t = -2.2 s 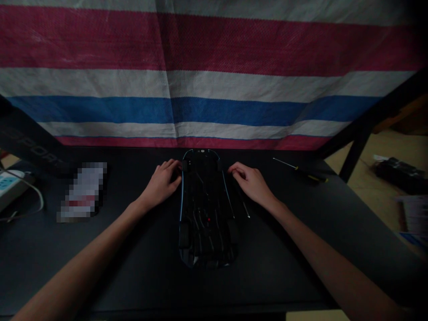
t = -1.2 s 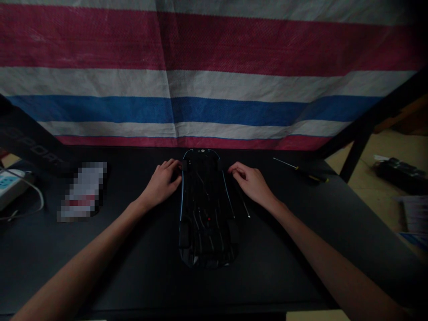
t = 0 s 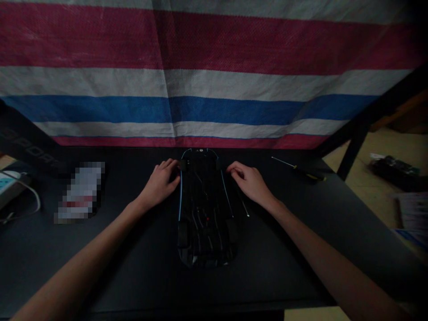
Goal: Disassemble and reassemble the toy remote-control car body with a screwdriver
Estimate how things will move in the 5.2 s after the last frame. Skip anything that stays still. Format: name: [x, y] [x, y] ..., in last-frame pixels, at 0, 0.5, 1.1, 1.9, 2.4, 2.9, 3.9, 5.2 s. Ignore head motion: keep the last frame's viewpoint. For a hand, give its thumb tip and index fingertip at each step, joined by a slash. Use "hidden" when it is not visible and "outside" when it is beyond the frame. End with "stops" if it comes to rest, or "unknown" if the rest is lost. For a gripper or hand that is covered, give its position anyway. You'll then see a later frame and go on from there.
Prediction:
left hand: [180, 176]/[182, 172] [180, 176]/[182, 173] [180, 176]/[183, 172] [180, 175]/[183, 171] [180, 175]/[182, 170] [180, 175]/[182, 170] [181, 175]/[183, 172] [175, 163]/[177, 155]

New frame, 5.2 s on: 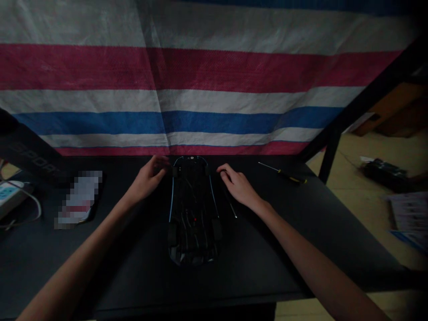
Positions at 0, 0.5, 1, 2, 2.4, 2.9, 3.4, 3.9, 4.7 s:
black-handled screwdriver: [229, 199] [230, 201] [229, 174] [209, 171] [213, 172] [212, 175] [216, 175] stops
left hand: [168, 171]/[170, 164] [203, 202]/[206, 190] [207, 207]/[209, 191] [206, 210]/[212, 187] [207, 209]/[212, 186] [207, 210]/[212, 188] [207, 209]/[213, 185] [207, 208]/[211, 188] [206, 208]/[213, 184]
right hand: [222, 175]/[216, 174] [217, 188]/[214, 181] [234, 171]/[238, 163] [208, 175]/[206, 175] [212, 176]/[207, 176] [210, 175]/[203, 174] [215, 178]/[207, 178] [216, 175]/[203, 173] [213, 177]/[208, 177]

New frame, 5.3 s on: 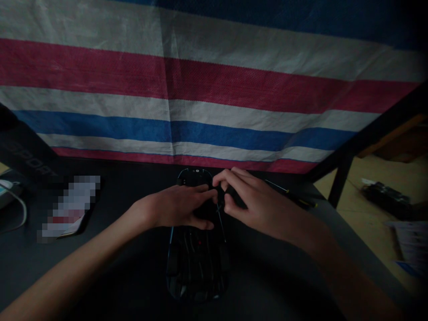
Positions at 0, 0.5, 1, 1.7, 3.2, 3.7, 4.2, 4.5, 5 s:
black-handled screwdriver: [227, 193] [227, 192] [240, 195] [229, 215] [230, 220] [235, 198] [249, 198] [245, 201] [243, 203]
left hand: [213, 230]/[219, 203] [213, 230]/[220, 202] [213, 231]/[215, 211] [218, 221]/[217, 215] [221, 225]/[216, 214] [219, 224]/[215, 215] [223, 226]/[220, 218] stops
right hand: [224, 195]/[215, 192] [223, 190]/[219, 188] [238, 193]/[236, 186] [227, 198]/[220, 196] [225, 201]/[212, 193] [231, 193]/[224, 187] [251, 189]/[244, 194] [244, 194]/[240, 199] [237, 200]/[235, 203]

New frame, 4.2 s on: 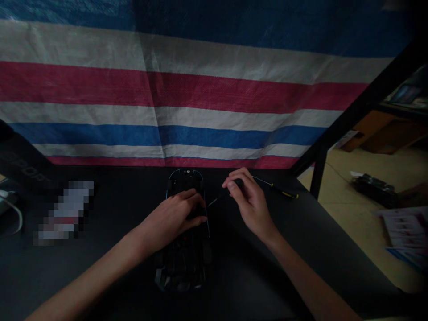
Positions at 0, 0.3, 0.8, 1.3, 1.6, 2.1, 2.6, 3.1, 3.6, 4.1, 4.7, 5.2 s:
black-handled screwdriver: [227, 191] [224, 194] [222, 196] [223, 196] [223, 196] [223, 197] [222, 197] [223, 197] [224, 197] [222, 195] [225, 191] [210, 199]
right hand: [229, 183]/[224, 188] [223, 187]/[220, 193] [217, 193]/[216, 196] [217, 197]/[214, 191] [218, 198]/[215, 192] [218, 195]/[213, 194] [217, 195]/[211, 192] [218, 194]/[215, 198] [218, 192]/[215, 194] [216, 193]/[216, 188] [227, 181]/[222, 174] [209, 195]/[205, 186]

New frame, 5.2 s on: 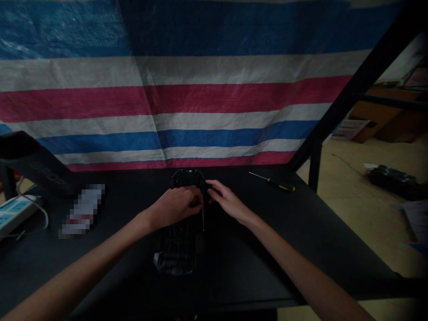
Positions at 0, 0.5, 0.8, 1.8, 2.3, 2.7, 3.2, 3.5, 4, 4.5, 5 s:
black-handled screwdriver: [208, 195] [207, 197] [208, 197] [209, 196] [219, 190] [228, 183] [227, 188] [206, 180] [165, 186] [163, 191] [164, 192]
left hand: [201, 206]/[200, 206] [200, 205]/[199, 209] [196, 207]/[194, 212] [201, 200]/[206, 201] [210, 202]/[211, 203] [212, 198]/[219, 197] [171, 193]/[171, 176] [169, 199]/[171, 179] [169, 201]/[172, 180] [167, 201]/[173, 182] unknown
right hand: [206, 191]/[203, 183] [205, 193]/[200, 186] [205, 193]/[201, 187] [206, 193]/[202, 187] [220, 179]/[218, 172] [229, 174]/[227, 170] [223, 179]/[227, 180] [202, 175]/[204, 178] [158, 190]/[160, 189] [160, 197]/[153, 195] [156, 194]/[156, 196]

